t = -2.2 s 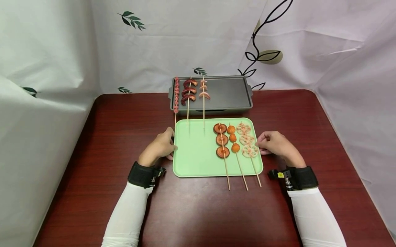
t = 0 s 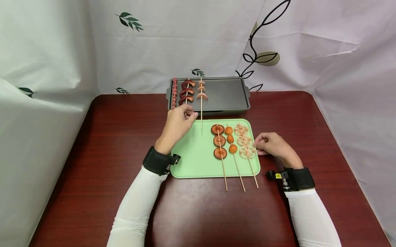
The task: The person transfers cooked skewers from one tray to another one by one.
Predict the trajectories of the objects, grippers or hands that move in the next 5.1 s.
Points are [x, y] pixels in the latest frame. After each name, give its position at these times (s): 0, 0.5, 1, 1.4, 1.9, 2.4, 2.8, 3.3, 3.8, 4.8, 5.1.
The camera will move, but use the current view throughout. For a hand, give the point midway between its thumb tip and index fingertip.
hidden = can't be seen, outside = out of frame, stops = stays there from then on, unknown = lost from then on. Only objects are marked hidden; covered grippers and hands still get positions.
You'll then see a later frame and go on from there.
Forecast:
pink shrimp skewer: [202, 97] [202, 97] [202, 96] [204, 94] [202, 93] [206, 103] [203, 107] [204, 116] [203, 124] [203, 140] [204, 142]
left hand: [196, 110] [204, 115] [204, 114] [203, 113] [205, 118] [204, 130] [203, 134] [204, 146] [204, 155] [204, 170] [205, 170]

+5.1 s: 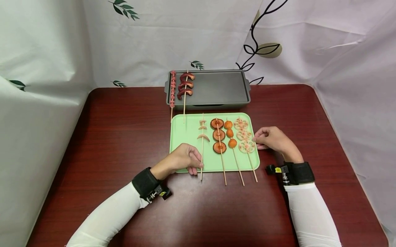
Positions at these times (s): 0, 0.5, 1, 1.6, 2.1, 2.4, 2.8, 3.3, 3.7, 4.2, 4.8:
dark red octopus tentacle skewer: [186, 91] [186, 91] [186, 91] [186, 91] [186, 91] [186, 91] [186, 91] [186, 92] [186, 92] [188, 93] [199, 97]
left hand: [204, 165] [204, 165] [206, 166] [206, 164] [197, 139] [190, 124] [187, 109] [186, 109] [186, 109] [188, 112] [194, 118]

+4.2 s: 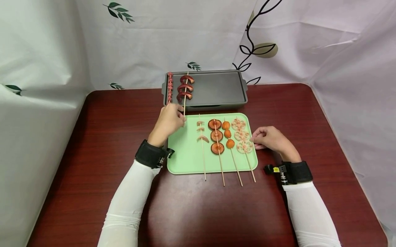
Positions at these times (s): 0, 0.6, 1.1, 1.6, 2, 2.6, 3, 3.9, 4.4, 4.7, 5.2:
dark red octopus tentacle skewer: [185, 95] [195, 98] [197, 108] [195, 119] [194, 127] [191, 137] [189, 141] stops
left hand: [185, 113] [191, 120] [194, 135] [190, 149] [193, 157] [192, 167] [191, 169] [192, 169] [191, 169] [187, 161] [176, 143]

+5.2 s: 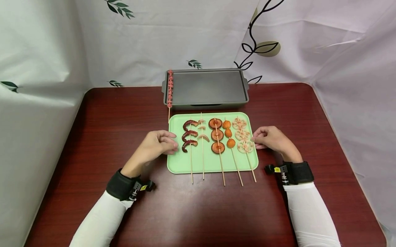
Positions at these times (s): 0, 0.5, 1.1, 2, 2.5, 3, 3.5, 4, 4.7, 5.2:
skewer of small red meat pieces: [170, 94] [170, 94] [170, 94] [171, 95] [162, 91] [166, 93] [173, 100] [175, 110] [179, 128] [179, 143]
left hand: [176, 142] [160, 120] [165, 110] [171, 113] [170, 112] [172, 116] [175, 129] [177, 141] [180, 160] [178, 176]

